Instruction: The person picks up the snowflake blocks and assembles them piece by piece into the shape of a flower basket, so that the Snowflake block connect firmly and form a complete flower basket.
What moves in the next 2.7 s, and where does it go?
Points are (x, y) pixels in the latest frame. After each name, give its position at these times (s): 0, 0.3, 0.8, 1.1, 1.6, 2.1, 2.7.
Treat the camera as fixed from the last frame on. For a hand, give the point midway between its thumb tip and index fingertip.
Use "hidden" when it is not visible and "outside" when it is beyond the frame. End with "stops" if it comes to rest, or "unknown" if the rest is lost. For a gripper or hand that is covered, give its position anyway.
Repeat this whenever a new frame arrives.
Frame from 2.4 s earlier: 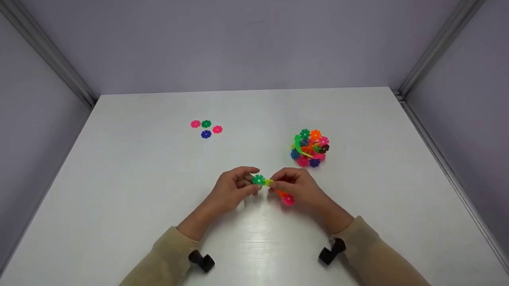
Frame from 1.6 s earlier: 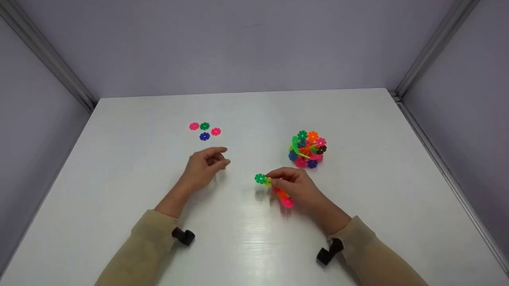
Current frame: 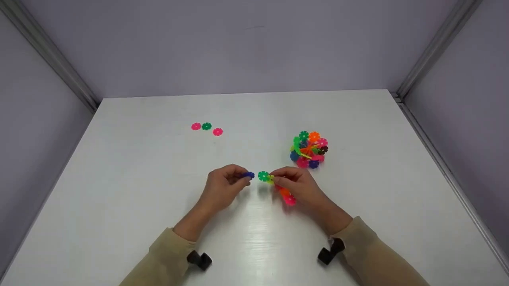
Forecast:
blue snowflake block: (249, 175) (254, 176) (254, 175) (254, 177) (255, 179) (260, 180) (262, 176)
left hand: (251, 176) (256, 178) (257, 178) (256, 180) (258, 180) (259, 180) (216, 133)

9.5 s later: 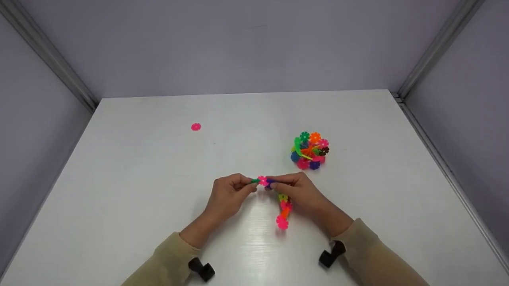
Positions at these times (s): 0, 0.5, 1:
left hand: (258, 185) (259, 181) (237, 156)

